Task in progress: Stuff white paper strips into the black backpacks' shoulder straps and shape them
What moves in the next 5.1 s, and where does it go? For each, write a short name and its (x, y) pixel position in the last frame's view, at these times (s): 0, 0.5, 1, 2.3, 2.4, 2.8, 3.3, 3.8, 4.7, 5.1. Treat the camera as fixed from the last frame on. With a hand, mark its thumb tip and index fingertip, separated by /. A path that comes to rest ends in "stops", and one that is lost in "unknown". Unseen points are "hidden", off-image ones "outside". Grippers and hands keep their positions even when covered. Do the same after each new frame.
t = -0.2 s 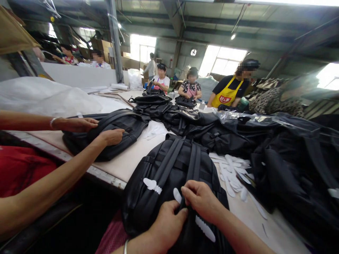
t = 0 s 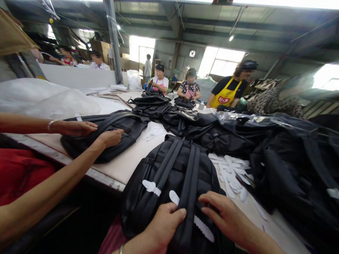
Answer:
white paper strip: (193, 217) (195, 210) (186, 200) (183, 203) (183, 203) (182, 204) (185, 207) (182, 206) (185, 203) (185, 205)
left hand: (188, 211)/(189, 213) (191, 210)/(192, 212) (190, 211)/(192, 209) (187, 213)/(193, 217) (188, 213)/(193, 218) (187, 214)/(191, 214) stops
right hand: (204, 208)/(200, 207) (208, 207)/(215, 219) (198, 195)/(198, 201) (183, 200)/(181, 198) (182, 201)/(180, 198) (183, 203)/(182, 204) (188, 208)/(183, 211) (188, 202)/(182, 207) (193, 209)/(184, 208) (191, 210)/(186, 212)

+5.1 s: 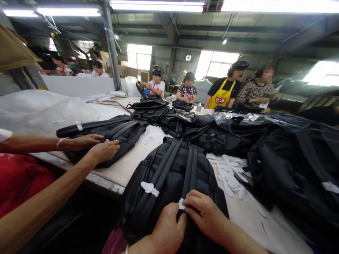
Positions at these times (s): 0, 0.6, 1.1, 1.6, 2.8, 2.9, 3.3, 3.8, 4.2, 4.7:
black backpack: (173, 193) (172, 194) (179, 193) (179, 192) (184, 191) stops
left hand: (186, 212)/(188, 212) (186, 212)/(188, 215) (189, 214)/(192, 217) (189, 211)/(190, 215) (186, 201)/(187, 211) (185, 201)/(187, 210) (185, 200)/(185, 212) (184, 196)/(180, 210) (186, 205)/(185, 216) (185, 197)/(180, 206)
right hand: (187, 208)/(182, 210) (183, 204)/(179, 208) (183, 200)/(182, 205) (192, 202)/(197, 217) (194, 205)/(193, 216) (193, 205)/(193, 217) (189, 202)/(188, 213) (191, 204)/(193, 218) (190, 203)/(193, 217) (192, 206)/(194, 218)

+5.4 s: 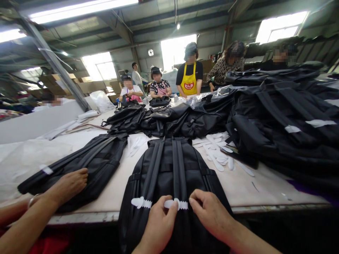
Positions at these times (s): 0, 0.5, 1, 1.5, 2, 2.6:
left hand: (176, 202)/(174, 199) (182, 199)/(182, 205) (183, 201)/(183, 210) (184, 201)/(185, 209) (183, 198)/(180, 209) (172, 195)/(181, 205)
right hand: (191, 199)/(191, 208) (185, 199)/(195, 210) (185, 200)/(197, 211) (187, 199)/(196, 211) (183, 197)/(191, 211) (188, 199)/(193, 213)

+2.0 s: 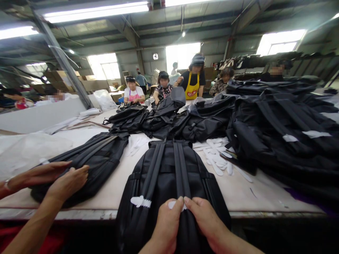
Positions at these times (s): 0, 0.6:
left hand: (184, 197)/(179, 209) (173, 194)/(181, 204)

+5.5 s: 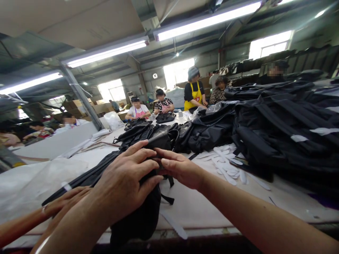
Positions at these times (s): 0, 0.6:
black backpack: (140, 201) (140, 190)
white paper strip: (174, 224) (187, 205)
left hand: (158, 179)/(159, 168) (148, 174)/(143, 168)
right hand: (162, 164)/(154, 151) (199, 203)/(195, 207)

